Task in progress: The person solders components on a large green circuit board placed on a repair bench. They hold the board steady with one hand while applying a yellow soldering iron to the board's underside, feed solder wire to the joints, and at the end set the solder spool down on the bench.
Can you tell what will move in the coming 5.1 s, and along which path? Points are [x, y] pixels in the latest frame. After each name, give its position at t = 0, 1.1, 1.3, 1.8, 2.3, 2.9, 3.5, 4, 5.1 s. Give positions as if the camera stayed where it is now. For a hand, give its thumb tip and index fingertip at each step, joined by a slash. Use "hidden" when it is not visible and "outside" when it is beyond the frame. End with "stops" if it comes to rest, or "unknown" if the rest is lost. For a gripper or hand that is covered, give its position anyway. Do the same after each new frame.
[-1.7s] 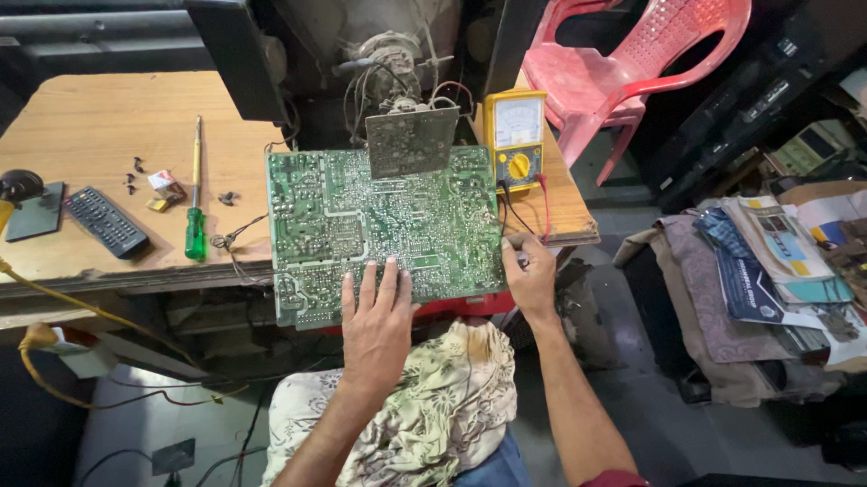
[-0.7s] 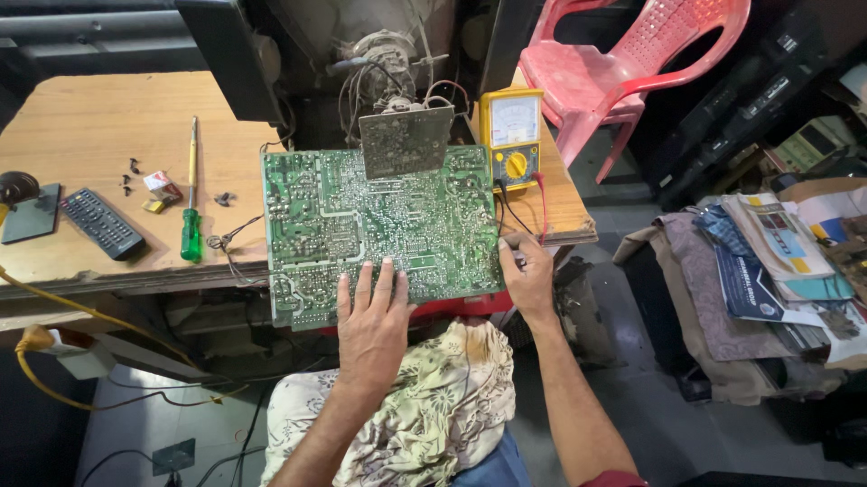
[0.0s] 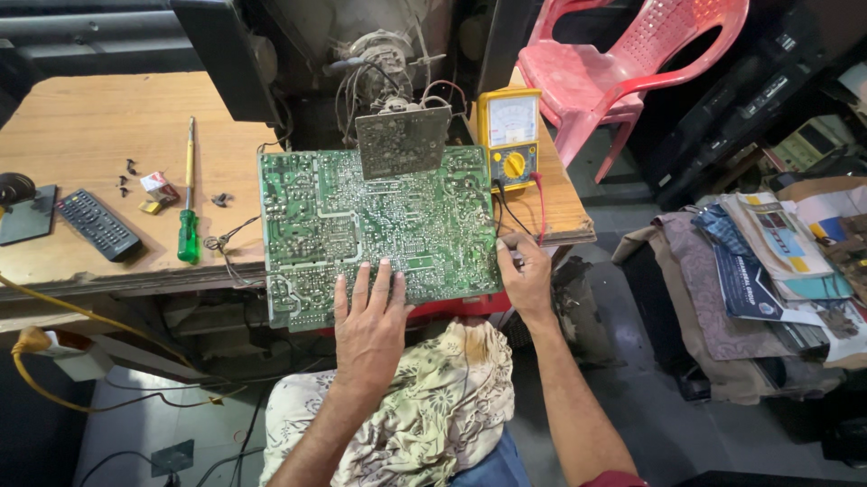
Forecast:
small red and white solder spool: [156, 184] [156, 184] [156, 184] [158, 181] [142, 289] [332, 377] hidden hidden hidden
wooden drawer with red front: [454, 307] [454, 307] [454, 307] [454, 307] [454, 307] [454, 307] [408, 345] [416, 355] [424, 386]
left hand: [412, 307]/[398, 275] [187, 205]/[160, 186] [148, 178]/[97, 154] [159, 165]/[126, 151] [103, 293]/[117, 279] [339, 397]/[334, 369] [365, 353]/[352, 346] [363, 371]/[355, 329] [358, 419]/[352, 393]
right hand: [500, 244]/[499, 248] [498, 247]/[496, 247] [501, 243]/[498, 243] [519, 236]/[517, 232] [503, 292]/[497, 293] [453, 344]/[460, 340] [437, 360]/[443, 334] [441, 356]/[449, 323] [402, 352]/[401, 330]

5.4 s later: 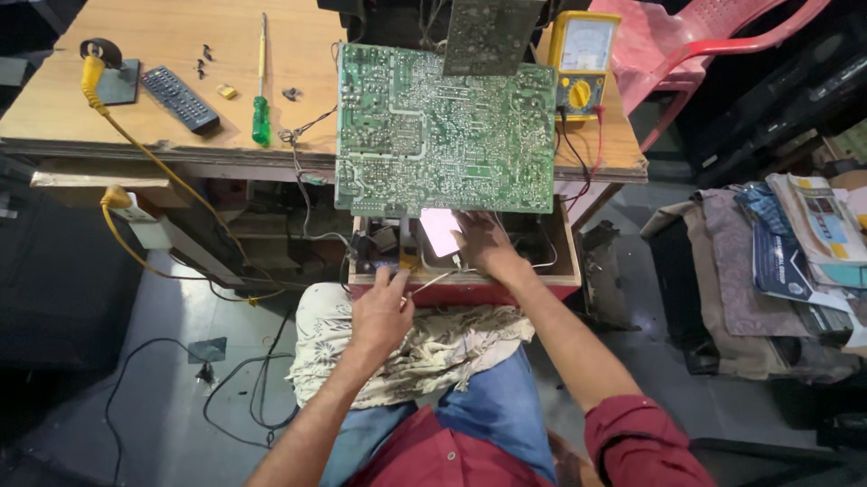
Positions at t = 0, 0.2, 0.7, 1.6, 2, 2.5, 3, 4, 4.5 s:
wooden drawer with red front: [463, 291] [463, 291] [463, 291] [463, 291] [463, 291] [463, 291] [463, 291] [461, 282] [450, 229]
left hand: [409, 298]/[405, 272] [408, 296]/[405, 270] [409, 295]/[407, 268] [420, 305]/[415, 299] [424, 296]/[418, 287] [417, 289]/[411, 283] [418, 296]/[410, 289] [427, 290]/[419, 276] [406, 233]/[403, 213]
right hand: [443, 227]/[447, 202] [444, 217]/[438, 192] [437, 221]/[432, 203] [480, 241]/[479, 231] [463, 301]/[470, 298] [467, 248]/[470, 234] [458, 249]/[442, 231] [463, 281]/[471, 282] [445, 226]/[454, 217]

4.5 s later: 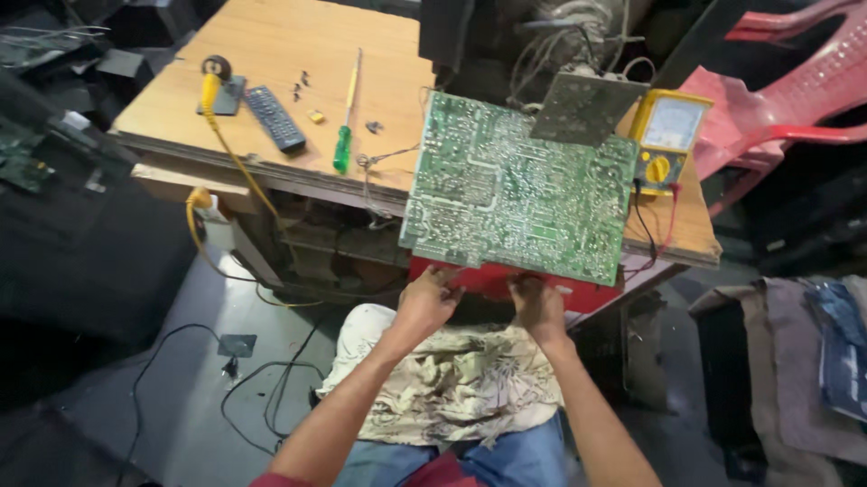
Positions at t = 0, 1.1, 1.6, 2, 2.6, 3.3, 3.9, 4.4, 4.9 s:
small red and white solder spool: hidden [517, 270] [550, 281] [548, 277] [478, 257] [94, 114] [153, 54] [520, 163] [624, 193]
yellow soldering iron: [210, 87] [210, 87] [210, 87] [210, 87] [210, 87] [210, 84] [219, 88] [666, 307] [704, 311]
wooden drawer with red front: [507, 285] [534, 286] stops
left hand: [465, 285]/[465, 264] [530, 240]/[532, 245] [565, 254]/[559, 261] [574, 279]/[564, 285] [495, 251]/[494, 252] [124, 87]/[124, 86] [196, 50]/[188, 44] [541, 162]/[541, 152] [643, 187]/[639, 182]
right hand: [503, 282]/[513, 274] [546, 289]/[555, 264] [569, 278]/[565, 276] [616, 260]/[614, 263] [598, 214]/[591, 221] [181, 86]/[183, 86] [219, 155]/[216, 64] [731, 326]/[716, 317] [765, 332]/[743, 316]

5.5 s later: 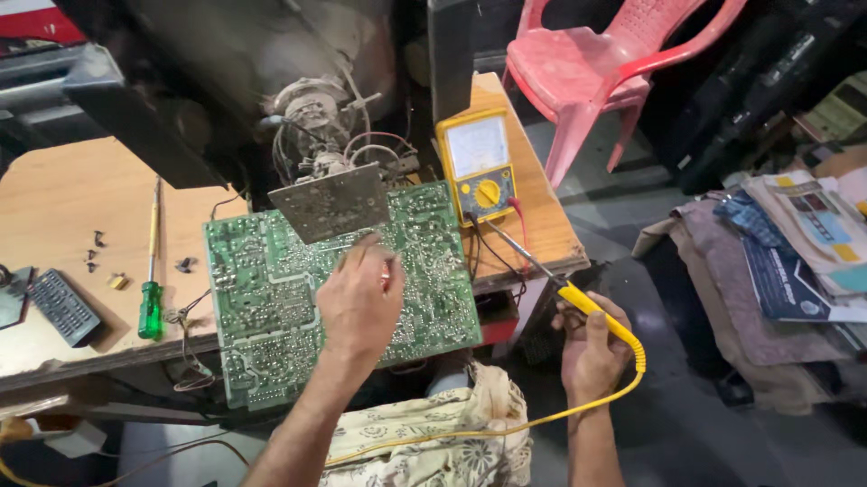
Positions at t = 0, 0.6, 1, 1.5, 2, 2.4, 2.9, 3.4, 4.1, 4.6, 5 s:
small red and white solder spool: [386, 277] [402, 258] hidden hidden hidden hidden hidden hidden hidden hidden hidden
yellow soldering iron: [566, 291] [523, 259] [520, 254] [517, 248] stops
left hand: [397, 259]/[388, 257] [407, 239]/[399, 236] [409, 233]/[398, 228] [410, 234]/[397, 228] [414, 241]/[397, 228] [414, 238]/[398, 226] [416, 240]/[398, 227] stops
right hand: [597, 311]/[591, 294] [550, 271]/[547, 260] [542, 264]/[540, 252] [539, 259]/[539, 246] [544, 252]/[544, 241] [543, 254]/[543, 245] [542, 252]/[543, 242] [542, 255]/[542, 244] stops

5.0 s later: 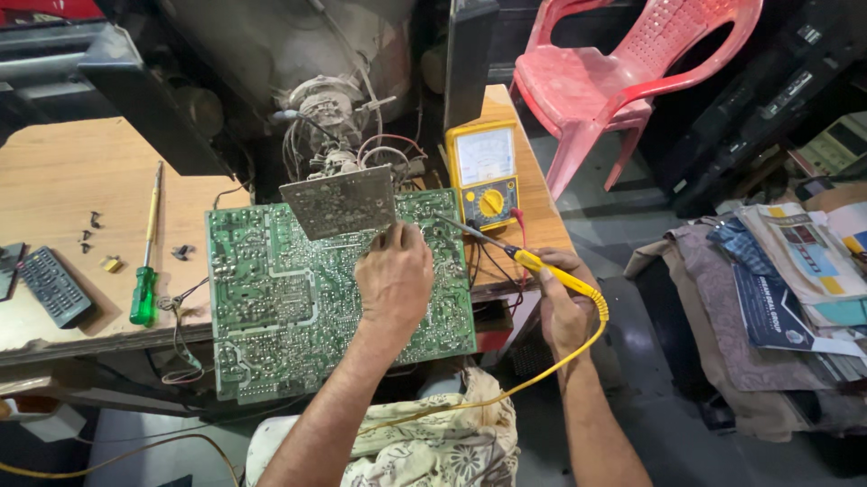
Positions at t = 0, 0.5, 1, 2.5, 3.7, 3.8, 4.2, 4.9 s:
yellow soldering iron: [522, 256] [522, 258] [519, 261] [517, 253] [527, 209] [528, 207] [528, 207] [528, 216]
right hand: [546, 272]/[547, 260] [547, 273]/[547, 262] [539, 276]/[542, 266] [535, 265]/[538, 255] [550, 213]/[549, 202] [551, 212]/[550, 199] [550, 212]/[549, 201] [551, 220]/[550, 209]

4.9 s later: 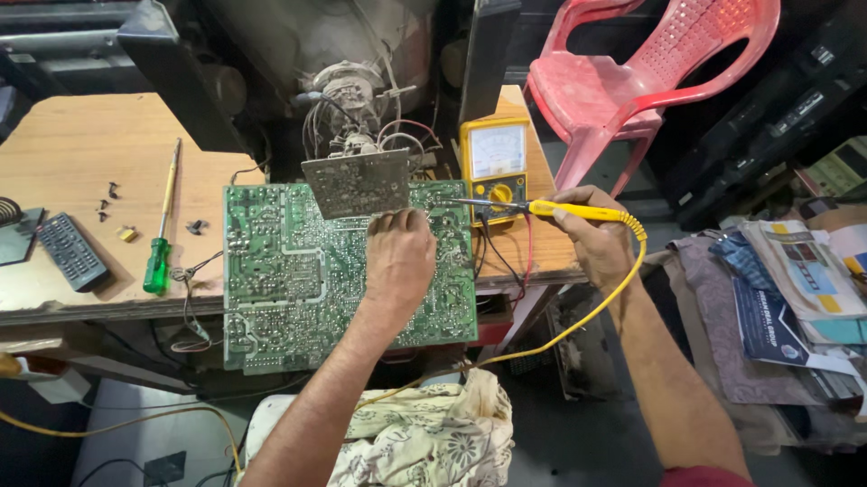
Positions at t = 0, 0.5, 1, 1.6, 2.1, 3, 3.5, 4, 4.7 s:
yellow soldering iron: [536, 207] [527, 225] [505, 268] [499, 273] [488, 277] [494, 274] [495, 272] [496, 271] [523, 215]
right hand: [559, 213]/[558, 202] [549, 233]/[549, 224] [520, 288]/[524, 272] [509, 289]/[515, 276] [494, 294]/[502, 283] [500, 291]/[508, 281] [506, 292]/[513, 278] [508, 290]/[511, 276] [545, 222]/[541, 211]

